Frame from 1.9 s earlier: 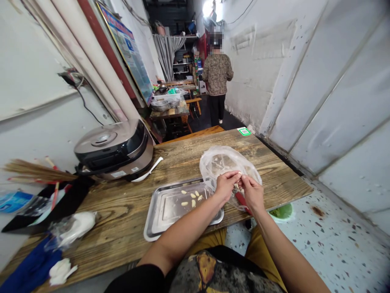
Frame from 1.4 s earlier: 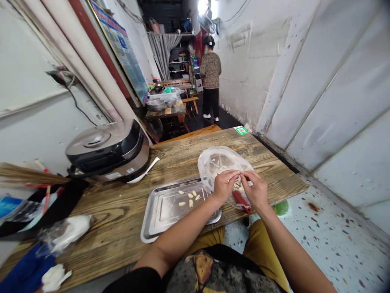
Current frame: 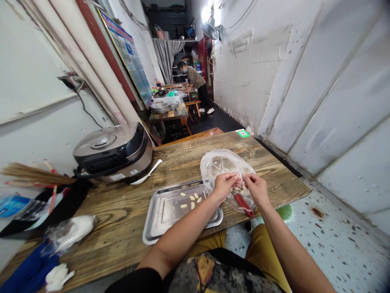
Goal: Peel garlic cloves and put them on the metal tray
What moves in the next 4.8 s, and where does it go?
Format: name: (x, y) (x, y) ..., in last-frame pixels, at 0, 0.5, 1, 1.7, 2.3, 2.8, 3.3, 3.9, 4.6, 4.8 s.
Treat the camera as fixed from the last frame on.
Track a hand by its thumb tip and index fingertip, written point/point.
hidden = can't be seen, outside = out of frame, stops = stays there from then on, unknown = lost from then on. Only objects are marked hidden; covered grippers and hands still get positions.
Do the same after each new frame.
left hand: (240, 177)/(241, 175) (238, 179)/(241, 176) (241, 180)/(241, 176) (235, 173)/(236, 172) (237, 179)/(237, 182) (236, 181)/(239, 184) (234, 177)/(235, 180) (240, 179)/(241, 177) (237, 177)/(238, 175) (237, 178)/(238, 174)

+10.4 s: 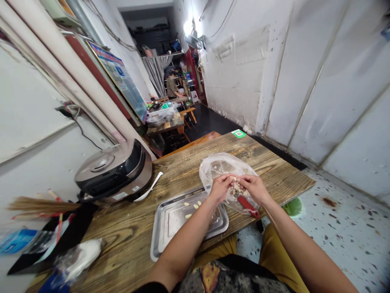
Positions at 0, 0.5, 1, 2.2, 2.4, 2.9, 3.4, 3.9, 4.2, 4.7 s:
garlic clove: (235, 178) (235, 179) (235, 179) (202, 206) stops
left hand: (235, 177)/(236, 176) (235, 178)/(236, 177) (235, 179)/(237, 177) (197, 210)/(206, 209) (196, 199)/(202, 194) (236, 180)/(238, 177) (234, 180)/(237, 176) (235, 179)/(236, 185) (235, 178)/(237, 182) (236, 180)/(236, 177)

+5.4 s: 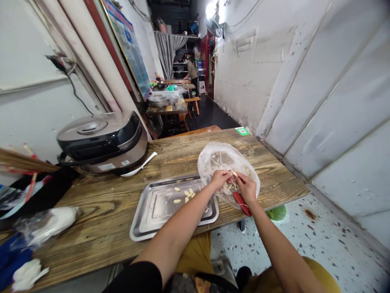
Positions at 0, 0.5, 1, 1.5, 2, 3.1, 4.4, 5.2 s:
left hand: (235, 174)/(235, 176) (235, 174)/(234, 178) (233, 174)/(232, 177) (229, 173)/(230, 177) (237, 173)/(237, 178) (232, 177)/(233, 183) (232, 170)/(233, 172) (226, 175)/(227, 178)
right hand: (237, 177)/(236, 173) (236, 179)/(233, 174) (234, 179)/(233, 174) (238, 169)/(237, 169) (237, 169)/(235, 171) (232, 176)/(230, 177) (232, 175)/(230, 169) (241, 172)/(244, 175)

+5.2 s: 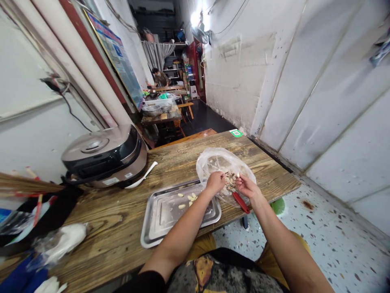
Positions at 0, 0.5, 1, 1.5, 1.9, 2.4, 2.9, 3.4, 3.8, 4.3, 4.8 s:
garlic clove: (238, 175) (236, 176) (235, 175) (235, 174) (234, 176) (234, 176) (232, 175) (232, 173) (231, 174) stops
left hand: (224, 177)/(226, 180) (234, 178)/(236, 177) unknown
right hand: (238, 173)/(240, 175) (236, 174)/(238, 177) (235, 173)/(240, 177) (235, 177)/(235, 174) (234, 177)/(233, 175) (235, 177)/(234, 174) (234, 176)/(234, 174) (235, 177)/(232, 179) (236, 175)/(235, 177) (232, 174)/(229, 174) (232, 173)/(231, 178)

